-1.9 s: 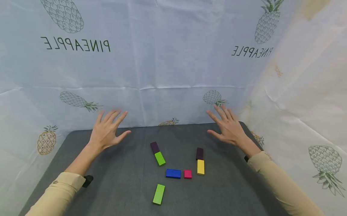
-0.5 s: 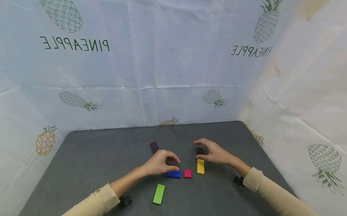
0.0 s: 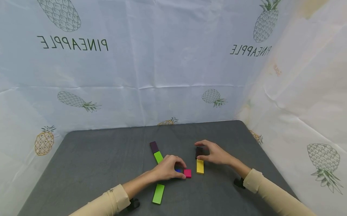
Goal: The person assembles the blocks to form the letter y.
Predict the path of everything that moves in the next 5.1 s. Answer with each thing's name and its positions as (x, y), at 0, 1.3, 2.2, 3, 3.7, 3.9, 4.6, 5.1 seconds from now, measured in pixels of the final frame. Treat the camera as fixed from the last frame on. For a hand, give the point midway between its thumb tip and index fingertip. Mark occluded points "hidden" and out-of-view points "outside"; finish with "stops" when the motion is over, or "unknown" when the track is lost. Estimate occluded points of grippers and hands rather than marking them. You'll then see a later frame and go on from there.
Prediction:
small red square block: (188, 173) (183, 159) stops
dark purple block: (199, 152) (199, 152) (199, 151) (191, 149) (190, 150) stops
left hand: (187, 175) (182, 162) stops
right hand: (197, 153) (198, 153) (196, 153) (189, 150) stops

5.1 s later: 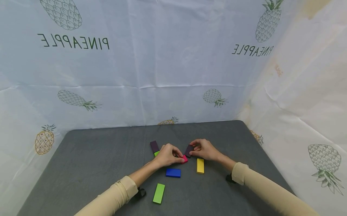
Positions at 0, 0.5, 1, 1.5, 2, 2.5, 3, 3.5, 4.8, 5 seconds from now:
yellow block: (201, 166) (201, 166) (201, 166) (201, 166) (201, 166) (201, 166) (201, 166) (200, 166) (194, 140) (193, 141)
right hand: (190, 150) (190, 150) (190, 150) (190, 150) (190, 150) (193, 149) (196, 163) (200, 168) (194, 141) (193, 141)

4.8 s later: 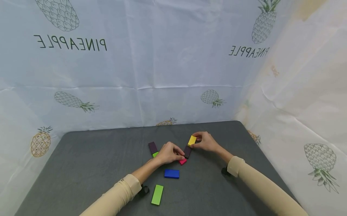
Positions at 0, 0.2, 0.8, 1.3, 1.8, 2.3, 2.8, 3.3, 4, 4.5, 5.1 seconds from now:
left hand: (184, 159) (185, 159) (184, 159) (185, 159) (184, 159) (181, 154) (166, 149) (150, 148) (150, 149) (150, 148) (153, 146)
right hand: (192, 142) (191, 142) (190, 143) (191, 142) (191, 142) (191, 139) (185, 150) (183, 158) stops

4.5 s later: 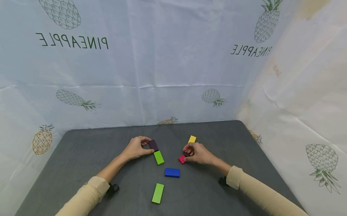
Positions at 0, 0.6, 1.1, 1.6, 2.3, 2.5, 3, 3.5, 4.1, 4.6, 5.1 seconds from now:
dark purple block: (153, 145) (156, 143) (170, 147) (176, 149) stops
left hand: (151, 147) (154, 145) (169, 149) (176, 152) (176, 152) (176, 152) (176, 152) (176, 152) (176, 152) (173, 150) (157, 154)

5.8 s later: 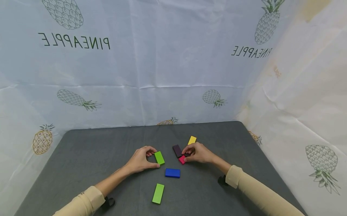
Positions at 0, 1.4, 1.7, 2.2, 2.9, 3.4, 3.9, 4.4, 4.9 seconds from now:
lime green block: (159, 158) (170, 140) stops
left hand: (157, 161) (168, 142) (170, 142) stops

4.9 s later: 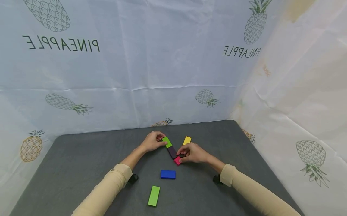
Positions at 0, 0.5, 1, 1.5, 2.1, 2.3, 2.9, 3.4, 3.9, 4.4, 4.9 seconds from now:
blue block: (168, 175) (168, 175) (168, 175) (168, 175) (168, 174) (168, 171) (169, 166) stops
left hand: (166, 141) (162, 143) (160, 162) (163, 175) (165, 177) (165, 175) (167, 171) (168, 172) (169, 172) (169, 172) (166, 173)

